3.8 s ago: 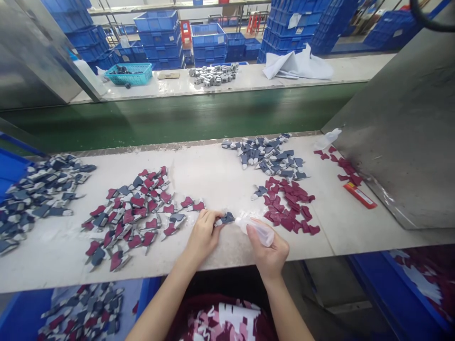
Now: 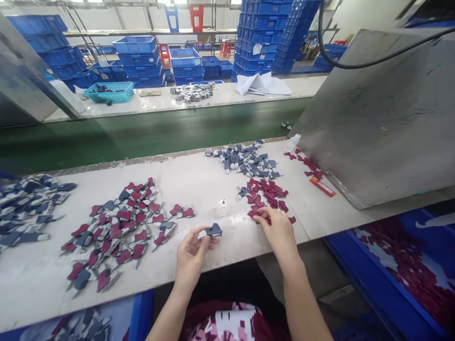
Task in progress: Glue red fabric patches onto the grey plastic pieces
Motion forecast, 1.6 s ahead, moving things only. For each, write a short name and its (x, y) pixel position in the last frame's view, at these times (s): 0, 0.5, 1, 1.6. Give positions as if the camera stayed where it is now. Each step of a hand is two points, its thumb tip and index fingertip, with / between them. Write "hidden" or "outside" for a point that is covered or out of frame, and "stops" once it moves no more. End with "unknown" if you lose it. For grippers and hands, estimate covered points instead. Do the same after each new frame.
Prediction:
grey plastic piece: (212, 231) (213, 230) (213, 231) (217, 240)
red fabric patch: (254, 214) (216, 234) (217, 234) (220, 246)
left hand: (219, 232)/(218, 227) (225, 238)/(220, 224) (226, 238)/(223, 227) (227, 244)/(224, 229)
right hand: (265, 209)/(266, 214) (231, 235)/(235, 237) (231, 234)/(232, 234) (233, 241)/(229, 233)

